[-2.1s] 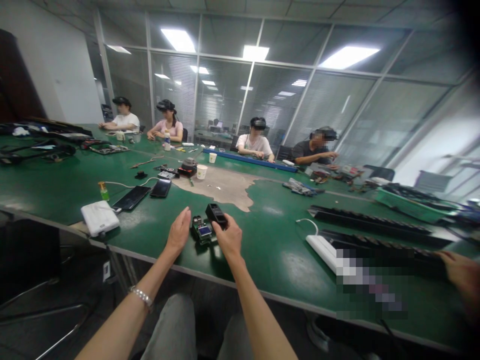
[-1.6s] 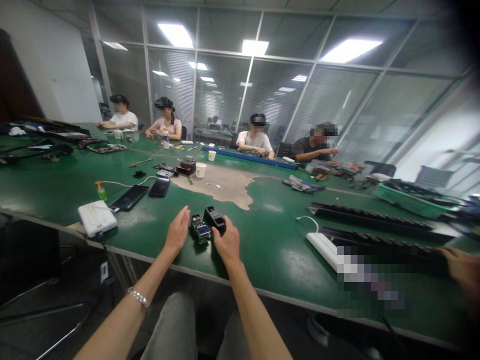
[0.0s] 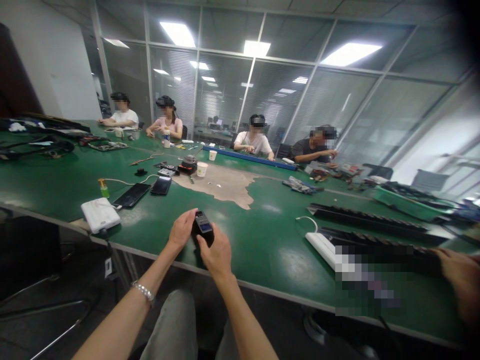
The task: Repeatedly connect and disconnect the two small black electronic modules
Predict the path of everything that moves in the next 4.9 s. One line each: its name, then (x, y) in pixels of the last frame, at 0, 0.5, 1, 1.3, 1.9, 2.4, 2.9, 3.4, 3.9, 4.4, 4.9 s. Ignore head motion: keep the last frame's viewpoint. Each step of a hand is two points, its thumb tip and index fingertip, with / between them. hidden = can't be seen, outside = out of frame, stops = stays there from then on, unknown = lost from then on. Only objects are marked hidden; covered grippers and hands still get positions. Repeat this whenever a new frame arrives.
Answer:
black plastic module casing: (203, 227) (203, 223) (219, 215) (218, 219) (221, 218) (203, 219) (198, 227) (205, 217) (218, 217) (221, 215) (208, 218)
left hand: (193, 211)/(199, 210) (190, 210)/(188, 201) (191, 211)/(190, 204) stops
right hand: (202, 236)/(212, 223) (200, 230)/(208, 222) (219, 223)/(226, 214) (218, 227)/(233, 215) (222, 226)/(229, 217) (203, 227)/(210, 217) (197, 236)/(213, 221) (206, 224)/(214, 214) (220, 225)/(229, 213) (222, 223)/(229, 214) (208, 227)/(216, 216)

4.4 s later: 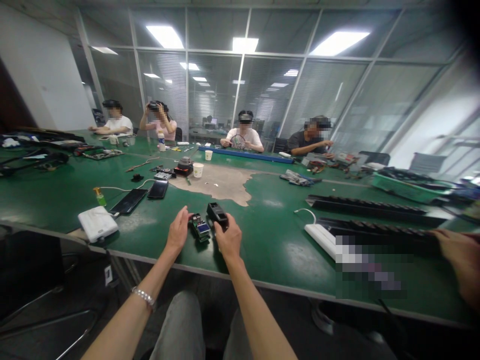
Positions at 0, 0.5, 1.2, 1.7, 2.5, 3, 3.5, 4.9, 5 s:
black plastic module casing: (217, 215) (204, 219) (200, 228) (203, 221) (219, 220) (220, 217) (200, 221) (219, 216) (219, 219)
right hand: (219, 223)/(226, 213) (205, 228)/(212, 216) (199, 236)/(211, 222) (203, 227)/(210, 217) (221, 228)/(233, 216) (222, 225)/(228, 216) (202, 230)/(210, 219) (219, 224)/(226, 215) (220, 226)/(227, 217)

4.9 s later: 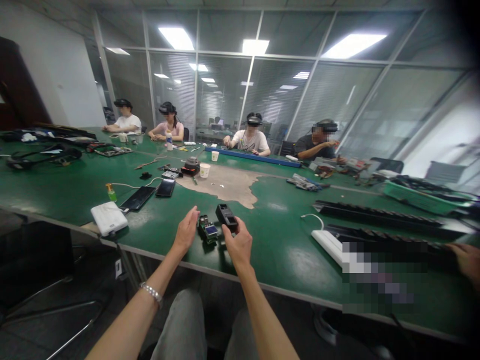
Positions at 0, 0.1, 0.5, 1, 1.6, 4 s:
black plastic module casing: (227, 217) (226, 220) (226, 223) (228, 219) (208, 222) (229, 221)
left hand: (195, 213)/(197, 208) (195, 213)/(198, 208) (195, 212)/(197, 208) (195, 212)/(197, 207) (193, 213)/(196, 207) (198, 221)/(203, 218)
right hand: (227, 225)/(234, 216) (227, 227)/(234, 218) (227, 231)/(240, 219) (230, 229)/(237, 221) (211, 231)/(219, 220) (227, 229)/(235, 219)

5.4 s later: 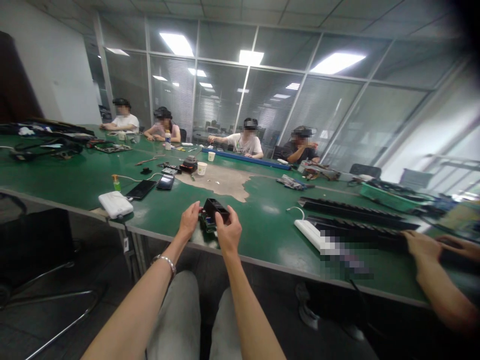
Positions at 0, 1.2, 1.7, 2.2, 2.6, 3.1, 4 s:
black plastic module casing: (216, 210) (210, 214) (229, 213) (227, 218) (227, 212) (212, 212) (210, 221)
right hand: (220, 214)/(228, 207) (208, 220)/(218, 210) (228, 218)/(236, 211) (224, 225)/(237, 213) (227, 218)/(233, 211) (210, 216)/(219, 207) (209, 228)/(216, 218)

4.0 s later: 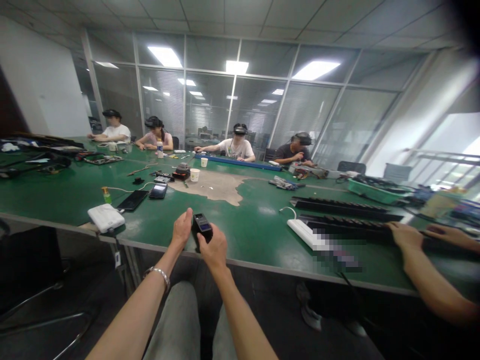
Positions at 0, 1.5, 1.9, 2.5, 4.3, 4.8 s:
black plastic module casing: (203, 227) (217, 219) (202, 218) (201, 229) (212, 220) (205, 213)
right hand: (202, 234)/(209, 224) (219, 226)/(226, 217) (205, 224)/(212, 214) (203, 238)/(213, 223) (213, 229)/(226, 219) (210, 222)/(215, 215)

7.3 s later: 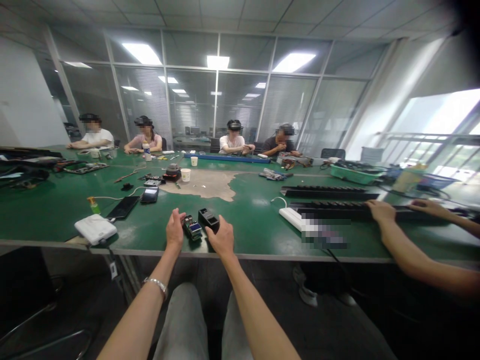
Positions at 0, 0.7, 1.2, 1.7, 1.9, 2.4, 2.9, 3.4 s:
black plastic module casing: (209, 220) (192, 217) (189, 224) (189, 226) (196, 211) (204, 218) (205, 217) (192, 219)
right hand: (209, 227)/(220, 216) (195, 221)/(200, 214) (190, 232)/(198, 221) (190, 232)/(196, 222) (197, 218)/(203, 209) (206, 224)/(213, 212) (207, 221)/(212, 213) (194, 223)/(200, 213)

